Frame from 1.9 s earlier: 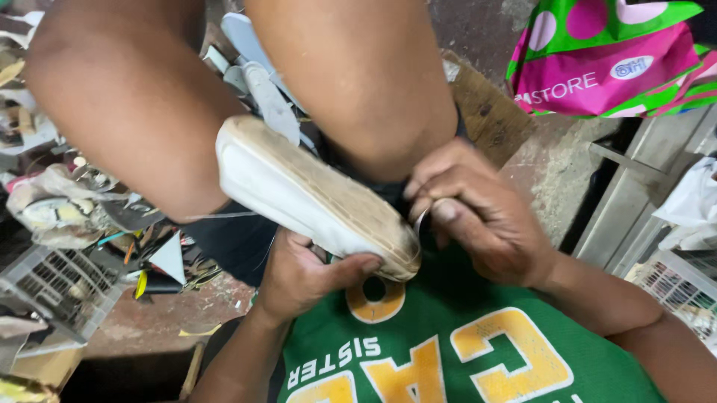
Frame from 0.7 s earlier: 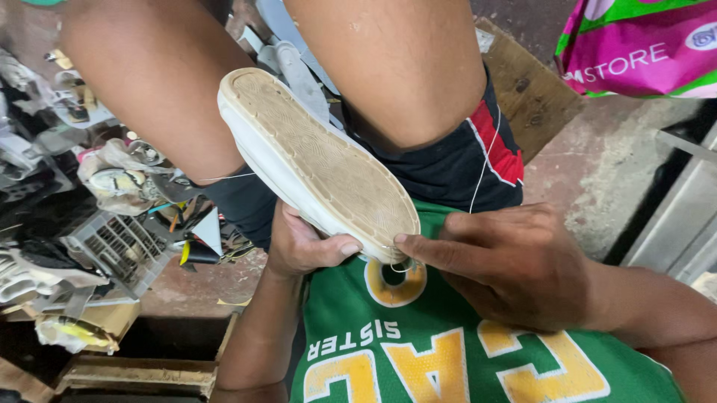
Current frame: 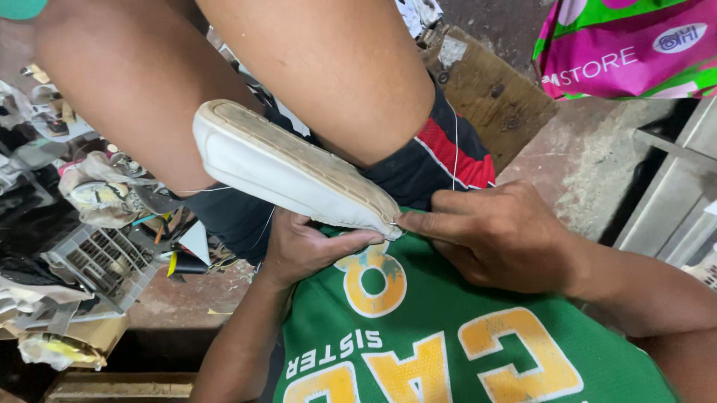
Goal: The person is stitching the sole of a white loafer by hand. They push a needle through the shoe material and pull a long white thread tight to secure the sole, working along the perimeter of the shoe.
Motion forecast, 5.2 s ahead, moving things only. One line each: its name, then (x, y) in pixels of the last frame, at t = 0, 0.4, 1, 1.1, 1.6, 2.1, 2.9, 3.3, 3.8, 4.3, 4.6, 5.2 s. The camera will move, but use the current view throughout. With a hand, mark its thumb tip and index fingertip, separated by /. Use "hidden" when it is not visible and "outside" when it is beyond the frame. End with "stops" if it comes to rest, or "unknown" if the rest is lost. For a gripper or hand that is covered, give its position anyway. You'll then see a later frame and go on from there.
white loafer: (294, 170) (280, 166) (302, 152) (305, 150) (313, 145) (290, 151) (301, 160) (308, 171) (292, 171) (274, 159) stops
stitching awl: hidden hidden (432, 202) (456, 186) (467, 185) hidden hidden hidden (481, 175) (468, 203) (516, 184) (533, 198)
white thread: (456, 157) (456, 157) (227, 204) (226, 205) (243, 202) (407, 196) (412, 198) (418, 203) (423, 183) (440, 201) (451, 204) (447, 211)
left hand: (377, 239)/(369, 210) (380, 228)/(372, 204) (140, 206)/(140, 211) (124, 215)/(99, 209) (207, 210)/(222, 215) (333, 191)/(351, 174) (337, 196)/(354, 179) (333, 206)/(338, 187) (269, 192)/(262, 197) (422, 194)/(412, 188) (405, 213)/(429, 160) (426, 233)/(413, 151)
right hand: (437, 238)/(401, 218) (414, 236)/(393, 214) (444, 195)/(423, 189) (449, 191)/(428, 184) (455, 191)/(435, 186) (436, 205)/(424, 188) (424, 195)/(425, 188) (422, 203)/(470, 194) (455, 185)/(498, 178) (439, 229)/(464, 205) (489, 211)/(483, 216) (491, 227)/(494, 224)

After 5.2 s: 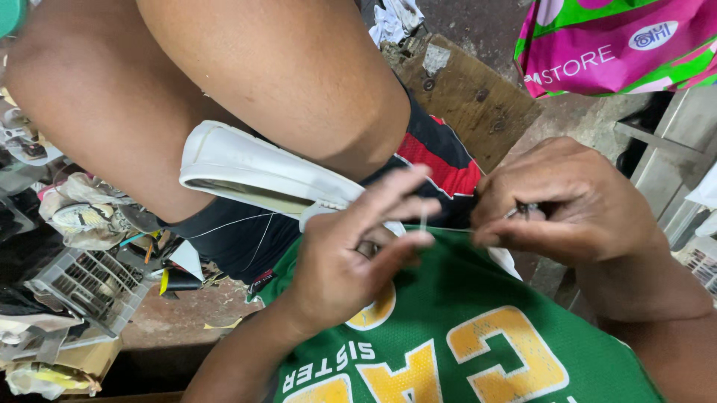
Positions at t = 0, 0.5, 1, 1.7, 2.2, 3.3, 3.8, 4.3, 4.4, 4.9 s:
white loafer: (274, 181) (276, 176) (279, 176) (315, 180) (311, 175) (304, 194) (299, 195) (300, 197) (303, 199) (293, 203)
stitching awl: (524, 210) (480, 211) (450, 211) (443, 215) (442, 212) (442, 234) (439, 230) (450, 184) (430, 188) (411, 218)
white thread: (443, 228) (469, 140) (431, 238) (297, 224) (234, 215) (422, 229) (420, 231) (439, 143) (441, 145) (435, 161)
left hand: (422, 245)/(407, 167) (444, 269)/(421, 154) (422, 252)/(419, 176) (314, 232)/(275, 213) (102, 213)/(114, 265) (319, 225)/(284, 236) (305, 215)/(279, 239) (320, 240)/(328, 213) (322, 240)/(330, 218) (342, 279)/(346, 233)
right hand: (485, 240)/(488, 236) (554, 79)/(576, 70) (450, 224)/(428, 198) (405, 241)/(407, 188) (403, 233)/(404, 193) (413, 280)/(399, 194) (422, 259)/(414, 216) (441, 201)/(439, 217) (418, 208)/(422, 222) (428, 216)/(408, 239)

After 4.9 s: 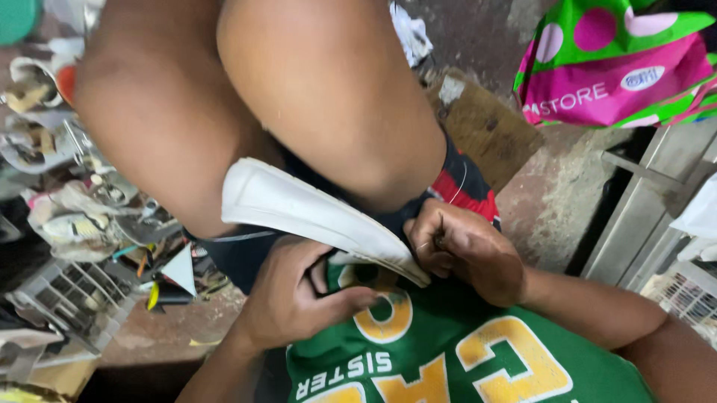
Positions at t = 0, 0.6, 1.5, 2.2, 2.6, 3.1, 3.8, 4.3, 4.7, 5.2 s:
white loafer: (323, 218) (313, 217) (317, 207) (312, 204) (316, 199) (333, 196) (332, 190) (326, 200) (326, 196) (330, 208)
stitching awl: (439, 237) (457, 278) hidden hidden hidden (473, 228) (449, 229) hidden hidden hidden
white thread: (462, 185) (465, 194) (465, 194) (465, 194) (465, 194) (267, 246) (315, 234) (460, 189) (462, 190) (463, 174)
left hand: (369, 294)/(372, 250) (357, 288)/(351, 246) (376, 276)/(374, 248) (394, 272)/(383, 242) (397, 264)/(387, 240) (160, 245)/(162, 256) (288, 223)/(295, 226) (353, 234)/(378, 221) (352, 232)/(373, 223) (350, 247)/(367, 230)
right hand: (459, 236)/(434, 257) (447, 273)/(421, 253) (445, 283)/(405, 257) (448, 280)/(415, 247) (428, 272)/(409, 251) (460, 231)/(434, 224) (465, 229)/(438, 220) (438, 247)/(428, 234) (424, 243)/(423, 235) (430, 247)/(455, 235)

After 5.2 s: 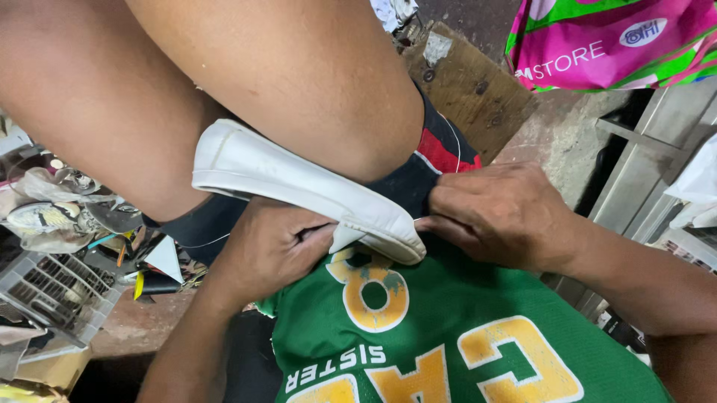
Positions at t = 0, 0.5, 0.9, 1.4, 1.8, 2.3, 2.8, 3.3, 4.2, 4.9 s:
white loafer: (308, 188) (295, 189) (282, 169) (283, 171) (282, 169) (279, 171) (278, 170) (306, 182) (307, 181) (300, 188)
stitching awl: hidden (487, 179) (478, 193) (546, 187) (594, 211) (530, 215) (483, 218) (446, 220) (431, 216) (430, 226)
white thread: (454, 146) (431, 201) (437, 196) (473, 204) (465, 224) (418, 212) (416, 198) (414, 208) (199, 222) (452, 170)
left hand: (333, 230)/(351, 210) (302, 214)/(292, 207) (428, 211)/(433, 196) (422, 250)/(447, 170) (424, 227)/(409, 146) (453, 270)/(422, 143) (452, 251)/(419, 126) (308, 237)/(279, 231) (324, 223)/(318, 207) (315, 221)/(274, 244)
right hand: (420, 227)/(446, 213) (451, 185)/(496, 184) (448, 204)/(482, 193) (523, 218)/(515, 223) (519, 227)/(519, 225) (444, 188)/(444, 179) (477, 210)/(454, 179) (419, 261)/(411, 191) (400, 250)/(388, 198) (409, 265)/(402, 201)

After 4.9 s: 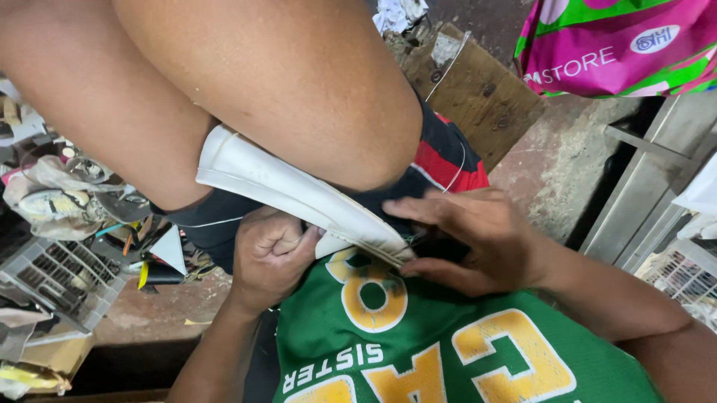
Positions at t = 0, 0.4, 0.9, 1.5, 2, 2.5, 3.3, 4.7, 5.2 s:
white loafer: (303, 196) (305, 203) (322, 218) (297, 207) (292, 197) (287, 191) (302, 180) (292, 184) (295, 184)
stitching awl: (431, 235) (484, 204) (430, 212) (409, 216) (399, 267) (416, 249) (441, 223) hidden hidden
white thread: (454, 179) (445, 233) (454, 167) (389, 225) (450, 174) (450, 174) (273, 223) (434, 161) (432, 164)
left hand: (318, 228)/(278, 251) (320, 239)/(327, 220) (332, 254)/(306, 259) (354, 274)/(353, 245) (347, 272)/(347, 241) (372, 257)/(355, 227) (215, 218)/(225, 220) (338, 219)/(349, 207) (327, 221)/(345, 203)
right hand: (410, 273)/(404, 211) (481, 209)/(474, 227) (421, 226)/(424, 240) (420, 225)/(394, 203) (411, 274)/(378, 253) (425, 259)/(393, 235) (431, 229)/(411, 211) (399, 233)/(391, 218) (407, 225)/(401, 214)

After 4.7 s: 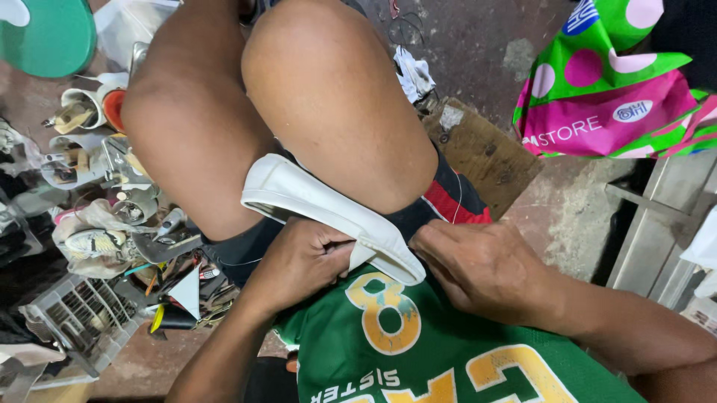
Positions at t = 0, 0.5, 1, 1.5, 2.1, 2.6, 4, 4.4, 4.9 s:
white loafer: (334, 213) (335, 213) (338, 218) (322, 203) (331, 201) (323, 198) (328, 207) (338, 213) (331, 224)
stitching awl: hidden hidden hidden (476, 233) (512, 237) hidden (442, 245) (448, 249) (470, 246)
white thread: (457, 201) (454, 205) (432, 239) (444, 235) (464, 250) (480, 173) (262, 242) (248, 242) (443, 267)
left hand: (372, 246)/(381, 237) (360, 248)/(377, 233) (357, 243)/(361, 232) (437, 245)/(440, 229) (426, 271)/(445, 209) (445, 291)/(429, 186) (166, 237)/(159, 255) (351, 248)/(349, 226) (336, 252)/(336, 252)
right hand: (425, 261)/(419, 247) (432, 256)/(428, 245) (445, 239)/(487, 234) (457, 241)/(499, 239) (487, 253)/(489, 257) (549, 115)/(559, 108) (408, 268)/(402, 229) (417, 275)/(411, 232) (460, 308)/(428, 226)

